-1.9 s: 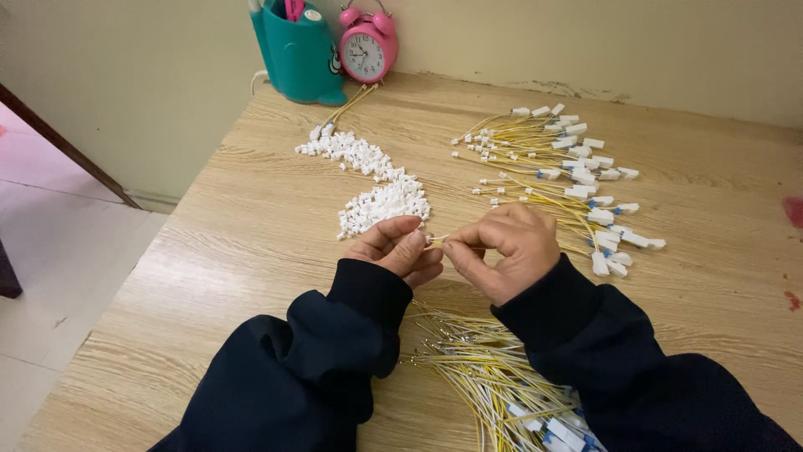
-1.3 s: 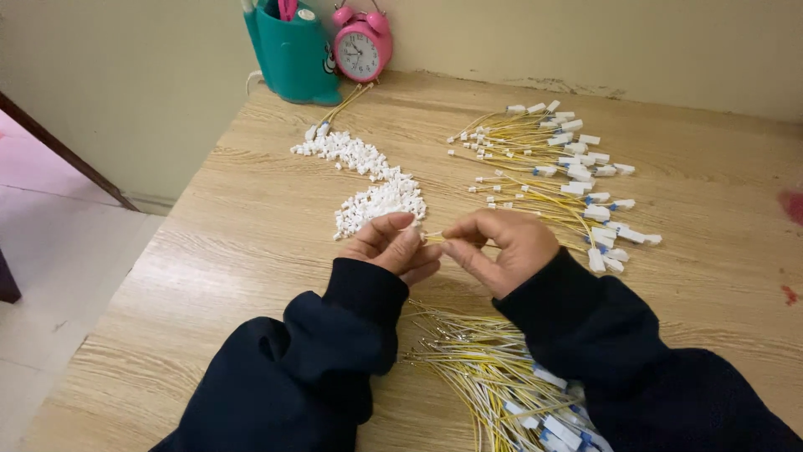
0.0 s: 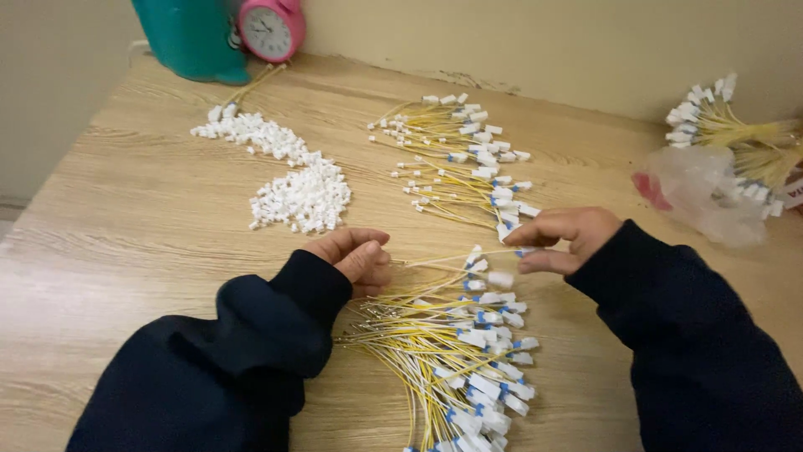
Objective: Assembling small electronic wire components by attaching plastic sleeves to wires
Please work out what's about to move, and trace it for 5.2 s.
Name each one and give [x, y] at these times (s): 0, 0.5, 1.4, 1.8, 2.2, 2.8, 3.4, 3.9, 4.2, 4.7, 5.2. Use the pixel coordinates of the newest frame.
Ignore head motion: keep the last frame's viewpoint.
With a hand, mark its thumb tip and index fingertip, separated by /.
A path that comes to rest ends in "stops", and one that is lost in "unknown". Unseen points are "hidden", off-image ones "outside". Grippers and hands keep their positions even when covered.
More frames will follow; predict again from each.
yellow and white wire pair with plug: [464, 257] [423, 214] [400, 214] [395, 216] [401, 215] [393, 220] [392, 221] [393, 224] [390, 217] stops
left hand: [378, 245]/[383, 240] [361, 222]/[358, 205] [346, 213]/[346, 215] [353, 218]/[349, 217] [360, 227]/[355, 226] [332, 225]/[330, 220] [319, 230]/[330, 221] [333, 225]/[336, 221] [328, 208]/[332, 190] [342, 220]/[345, 205] [342, 219]/[343, 208]
right hand: [514, 265]/[509, 240] [469, 231]/[460, 217] [436, 216]/[426, 206] [361, 222]/[363, 222] [372, 206]/[372, 215] [379, 216]/[380, 215] [378, 218]/[379, 217] [375, 222]/[377, 220] [377, 221]/[377, 212] [375, 215]/[374, 210] [380, 219]/[378, 216]

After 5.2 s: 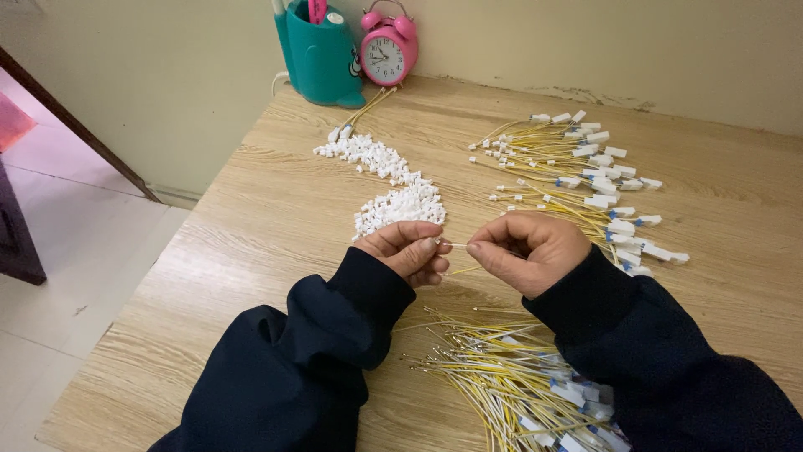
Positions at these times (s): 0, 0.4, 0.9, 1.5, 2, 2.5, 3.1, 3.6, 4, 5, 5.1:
right hand: [474, 250]/[473, 247] [476, 249]/[474, 245] [476, 244]/[477, 237] [475, 241]/[471, 246] [472, 244]/[469, 250] [470, 247]/[469, 255] [464, 249]/[462, 251] [450, 268]/[455, 263] [467, 246]/[470, 250] [462, 245]/[462, 253] [461, 244]/[461, 250]

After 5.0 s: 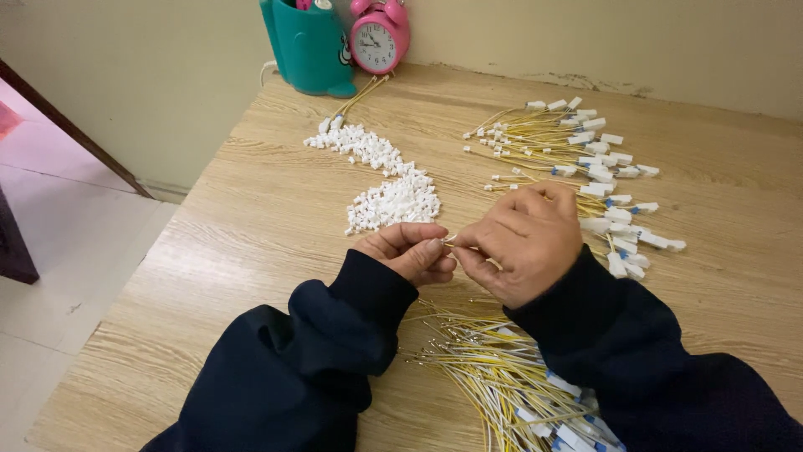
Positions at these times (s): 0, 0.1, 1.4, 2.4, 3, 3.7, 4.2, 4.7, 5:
yellow and white wire pair with plug: [479, 245] [479, 245] [562, 238] hidden hidden hidden hidden hidden hidden
yellow and white wire pair with plug: hidden hidden [510, 306] [484, 236] [484, 222] [463, 240] [464, 233] [487, 231] [485, 238]
left hand: [437, 245]/[441, 236] [436, 243]/[440, 233] [453, 254]/[457, 238] [429, 229]/[438, 227] [403, 214]/[410, 207] [440, 230]/[440, 241] [419, 216]/[418, 221] [446, 242]/[440, 234] [399, 230]/[406, 219]
right hand: [456, 237]/[457, 245] [455, 235]/[455, 241] [538, 300]/[550, 296] [500, 240]/[500, 234] [535, 243]/[539, 191] [495, 256]/[486, 223] [493, 246]/[493, 212] [463, 210]/[466, 224] [466, 235]/[466, 228]

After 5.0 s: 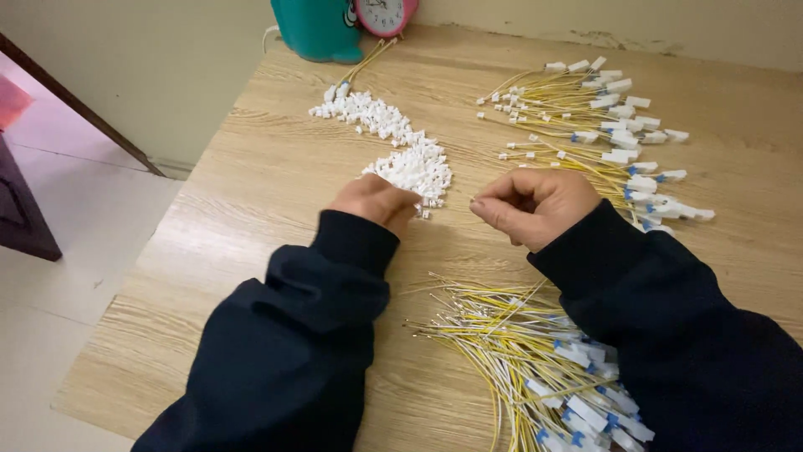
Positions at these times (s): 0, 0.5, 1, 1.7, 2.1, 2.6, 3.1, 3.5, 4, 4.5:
left hand: [409, 204]/[416, 193] [440, 215]/[440, 210] [445, 209]/[446, 191] [443, 207]/[444, 197] [446, 208]/[448, 197] [453, 215]/[453, 204] [444, 211]/[444, 200] [437, 205]/[442, 198] [445, 215]/[450, 207] [444, 215]/[450, 207]
right hand: [479, 208]/[479, 201] [475, 212]/[474, 201] [476, 208]/[475, 204] [480, 208]/[480, 208] [482, 210]/[483, 209] [476, 211]/[483, 212] [469, 216]/[468, 219] [471, 221]/[477, 227] [480, 210]/[488, 220] [479, 210]/[487, 220]

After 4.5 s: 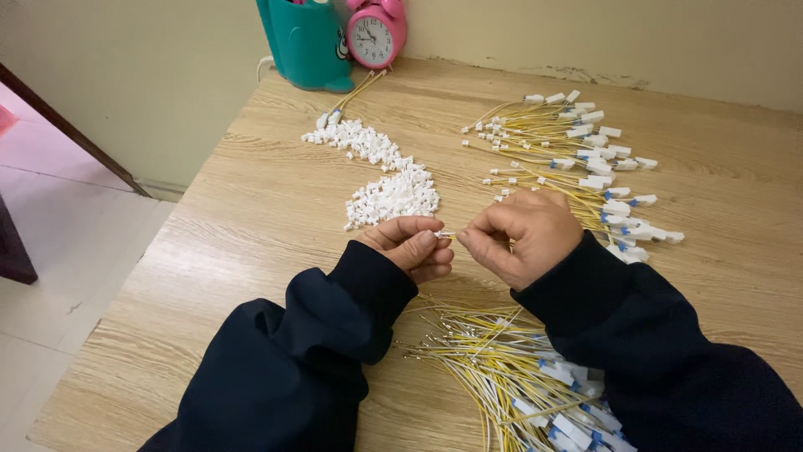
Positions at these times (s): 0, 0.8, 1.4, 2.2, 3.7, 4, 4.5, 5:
yellow and white wire pair with plug: [484, 237] [488, 235] [482, 232] [487, 235] hidden [587, 259] [587, 259] hidden
yellow and white wire pair with plug: [497, 331] [497, 331] [497, 331] [497, 331] [497, 331] [499, 306] [469, 247] [438, 243]
small white plastic sleeve: [438, 234] [441, 235] [436, 230] [439, 235] hidden [541, 254] [541, 254] hidden
left hand: [433, 237]/[438, 228] [436, 237]/[440, 229] [430, 232]/[436, 225] [435, 238]/[439, 228] [469, 274]/[472, 251] [476, 298]/[485, 274] [450, 241]/[448, 211] [441, 225]/[441, 216]
right hand: [465, 232]/[473, 242] [462, 230]/[471, 243] [465, 226]/[471, 239] [464, 235]/[472, 244] [540, 282]/[531, 271] [551, 285]/[554, 276] [549, 245]/[534, 248] [509, 242]/[493, 248]

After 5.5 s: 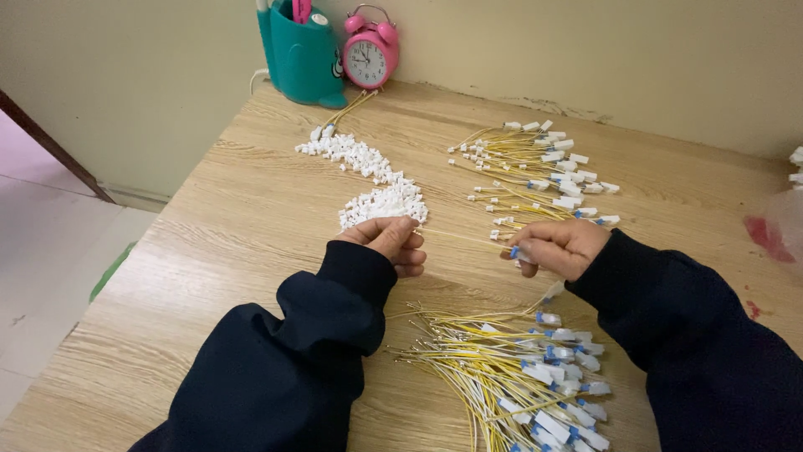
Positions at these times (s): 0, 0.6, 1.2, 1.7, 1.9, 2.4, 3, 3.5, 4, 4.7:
yellow and white wire pair with plug: [467, 239] [465, 238] [483, 240] [491, 240] [492, 244] [495, 242] [508, 236] [510, 235] [497, 244] [491, 235]
left hand: [410, 221]/[414, 226] [431, 242]/[427, 233] [391, 234]/[393, 223] [409, 237]/[407, 235] [414, 245]/[407, 242] [421, 240]/[420, 230] [428, 241]/[437, 234] [431, 241]/[438, 235] [430, 243]/[436, 238] [423, 237]/[430, 233]
right hand: [522, 247]/[507, 256] [440, 243]/[442, 245] [456, 239]/[460, 242] [459, 241]/[460, 241] [457, 244]/[458, 244] [462, 247]/[462, 245] [470, 242]/[470, 238] [468, 242]/[468, 239] [456, 246]/[458, 247] [457, 241]/[457, 245]

